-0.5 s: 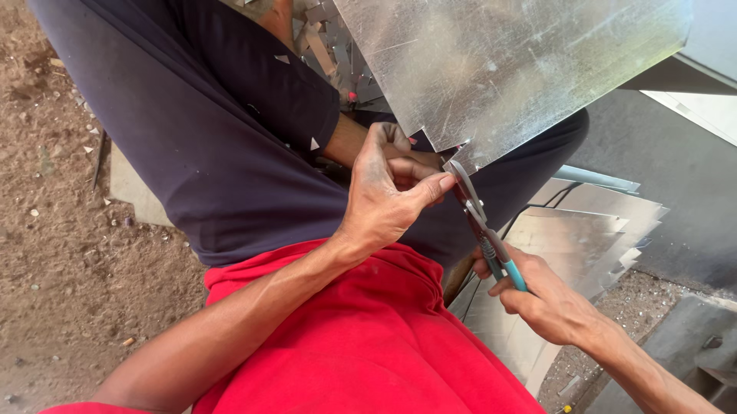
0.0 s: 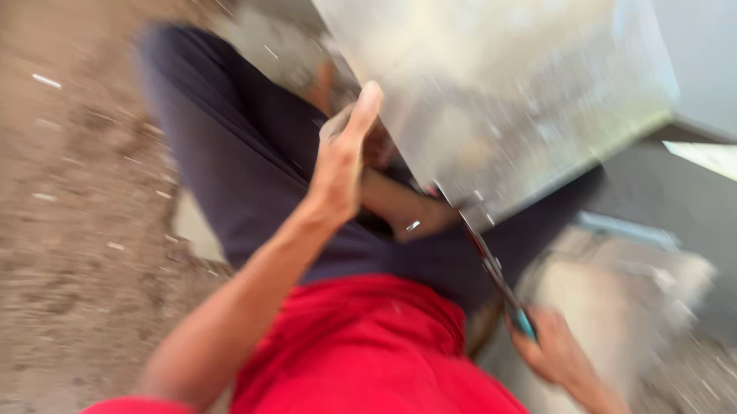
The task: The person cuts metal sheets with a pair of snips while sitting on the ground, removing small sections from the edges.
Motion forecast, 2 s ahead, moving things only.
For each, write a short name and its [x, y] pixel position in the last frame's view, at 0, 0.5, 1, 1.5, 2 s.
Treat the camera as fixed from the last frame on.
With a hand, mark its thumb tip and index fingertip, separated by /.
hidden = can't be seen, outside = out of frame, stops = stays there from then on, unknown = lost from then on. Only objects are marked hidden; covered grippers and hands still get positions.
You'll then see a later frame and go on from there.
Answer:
metal snips with teal handles: [495, 274] [486, 276] [446, 208] [450, 215] [498, 246]
large galvanized metal sheet: [501, 80] outside [503, 57] [474, 62] [421, 70]
left hand: [375, 89]/[375, 122] [295, 58]/[328, 67] [403, 135]/[407, 110] [388, 106]/[396, 105] [459, 134]/[466, 137]
right hand: [514, 328]/[514, 322] [485, 324]/[475, 319] [443, 275]/[424, 245] [457, 269]/[451, 266] [491, 306]/[468, 276]

